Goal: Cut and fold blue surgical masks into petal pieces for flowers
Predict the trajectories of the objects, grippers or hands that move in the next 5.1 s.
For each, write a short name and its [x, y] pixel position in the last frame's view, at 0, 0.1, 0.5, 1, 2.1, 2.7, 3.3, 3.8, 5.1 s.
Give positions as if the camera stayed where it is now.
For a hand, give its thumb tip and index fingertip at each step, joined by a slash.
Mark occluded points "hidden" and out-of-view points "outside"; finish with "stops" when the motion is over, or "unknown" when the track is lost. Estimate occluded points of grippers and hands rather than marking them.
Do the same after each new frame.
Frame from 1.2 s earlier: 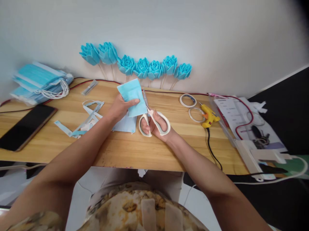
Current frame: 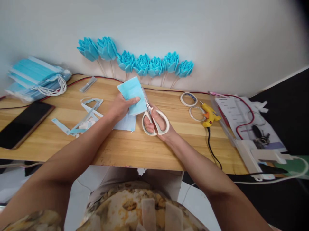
blue mask fabric piece: [133, 96] [133, 96] [130, 95] [127, 93] [133, 99] [135, 100] [137, 100] [136, 100] [137, 105]
left hand: [143, 99]/[138, 92] [142, 98]/[138, 92] [136, 90]/[134, 89] [135, 88]/[131, 88] [140, 94]/[138, 94] [143, 98]/[139, 97] stops
right hand: [152, 108]/[141, 103] [151, 108]/[141, 103] [151, 109]/[141, 107] [150, 109]/[143, 112] [152, 108]/[143, 109] [152, 108]/[144, 111] [156, 107]/[144, 107] [154, 109]/[142, 103] [154, 107]/[144, 107]

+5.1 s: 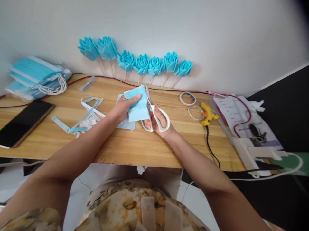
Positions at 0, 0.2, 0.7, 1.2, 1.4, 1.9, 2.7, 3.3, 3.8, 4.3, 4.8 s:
white-handled scissors: [153, 113] [153, 113] [153, 113] [154, 113] [154, 112] [155, 112] [174, 100] [185, 113] stops
blue mask fabric piece: [137, 103] [137, 103] [137, 104] [137, 107] [138, 107] [137, 106] [134, 101] [140, 107] [153, 102] [156, 106] [156, 113]
whitish mask fabric piece: hidden hidden hidden hidden hidden hidden hidden hidden [132, 100] [128, 107] [128, 107]
left hand: [144, 95]/[141, 96] [143, 95]/[140, 97] [142, 94]/[139, 97] [145, 99]/[142, 101] [145, 99]/[142, 100] [145, 99]/[142, 100] [141, 93]/[137, 93] [148, 99]/[144, 99] [138, 90]/[134, 94] [150, 98]/[149, 100] [155, 116]/[151, 117]
right hand: [154, 105]/[144, 106] [154, 106]/[143, 103] [152, 106]/[142, 101] [154, 104]/[145, 109] [155, 104]/[144, 105] [154, 106]/[145, 102] [168, 103]/[172, 90] [144, 104]/[148, 111] [157, 97]/[160, 104] [162, 100]/[160, 102] [160, 102]/[159, 101]

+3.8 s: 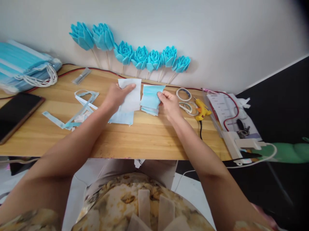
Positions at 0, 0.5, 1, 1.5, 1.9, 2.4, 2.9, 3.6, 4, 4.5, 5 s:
blue mask fabric piece: [152, 97] [155, 101] [154, 108] [164, 94] [144, 101] [151, 102] stops
whitish mask fabric piece: [130, 94] [129, 102] stops
left hand: [136, 85]/[133, 88] [149, 92]/[148, 95] [154, 110]/[149, 112] [150, 94]/[149, 108] [149, 96]/[147, 100] [154, 100]/[153, 103] [153, 96]/[151, 102] [153, 99]/[150, 104] [152, 97]/[146, 105] [151, 97]/[146, 105] [152, 106]/[148, 107]
right hand: [156, 92]/[158, 99] [161, 95]/[159, 98] [159, 97]/[158, 96] [172, 92]/[167, 95] [149, 107]/[147, 107] [158, 98]/[156, 100] [158, 98]/[155, 102] stops

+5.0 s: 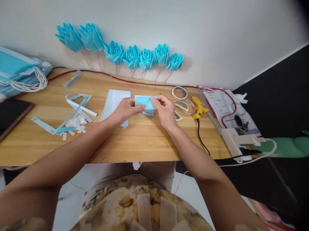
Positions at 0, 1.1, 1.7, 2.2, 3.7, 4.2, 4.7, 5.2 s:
white-handled scissors: [178, 107] [178, 107] [178, 107] [178, 107] hidden [155, 108] [151, 112] [152, 110]
blue mask fabric piece: [145, 103] [146, 101] [143, 102] [143, 99] [127, 87] [124, 85] [124, 85] [131, 89]
left hand: [146, 107]/[143, 107] [144, 101]/[141, 101] [143, 101]/[139, 100] [142, 99]/[138, 100] [129, 86]/[124, 88] [122, 87]/[120, 87] [123, 87]/[121, 87] [130, 91]/[131, 91]
right hand: [151, 98]/[151, 102] [146, 103]/[148, 93] [148, 104]/[146, 92] [143, 105]/[146, 90] unknown

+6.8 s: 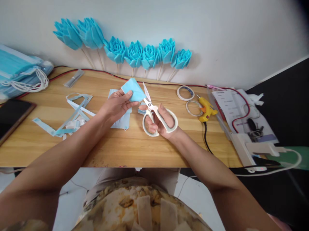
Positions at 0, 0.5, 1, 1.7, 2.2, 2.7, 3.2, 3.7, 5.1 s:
blue mask fabric piece: [133, 90] [132, 90] [128, 91] [126, 90] [132, 95] [133, 94] [133, 93] [129, 94] [131, 96]
left hand: [134, 91]/[134, 92] [134, 90]/[134, 91] [135, 87]/[132, 91] [133, 86]/[130, 92] [140, 94]/[138, 96] [139, 94]/[137, 97] [139, 93]/[137, 97] [137, 90]/[134, 95] [139, 96]/[135, 97]
right hand: [158, 100]/[137, 106] [152, 103]/[137, 109] [152, 105]/[135, 112] [151, 104]/[132, 112] [151, 105]/[133, 111] [154, 105]/[136, 110] [153, 106]/[136, 109] [154, 107]/[135, 111] [152, 108]/[141, 113]

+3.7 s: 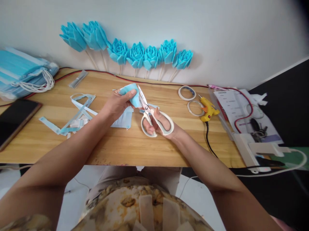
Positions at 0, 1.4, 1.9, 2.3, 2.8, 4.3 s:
white-handled scissors: [152, 115] [153, 114] [153, 113] [154, 113] [154, 114] [157, 111]
blue mask fabric piece: [131, 94] [133, 95] [139, 102] [138, 100] [137, 100] [135, 101]
left hand: [139, 90]/[136, 95] [141, 95]/[137, 97] [147, 101]/[142, 103] [145, 99]/[141, 102] [145, 100]/[140, 102] [143, 96]/[138, 101]
right hand: [155, 106]/[137, 110] [153, 107]/[143, 112] [154, 106]/[140, 107] [158, 105]/[141, 106] [155, 107]/[141, 103] [165, 99]/[143, 106]

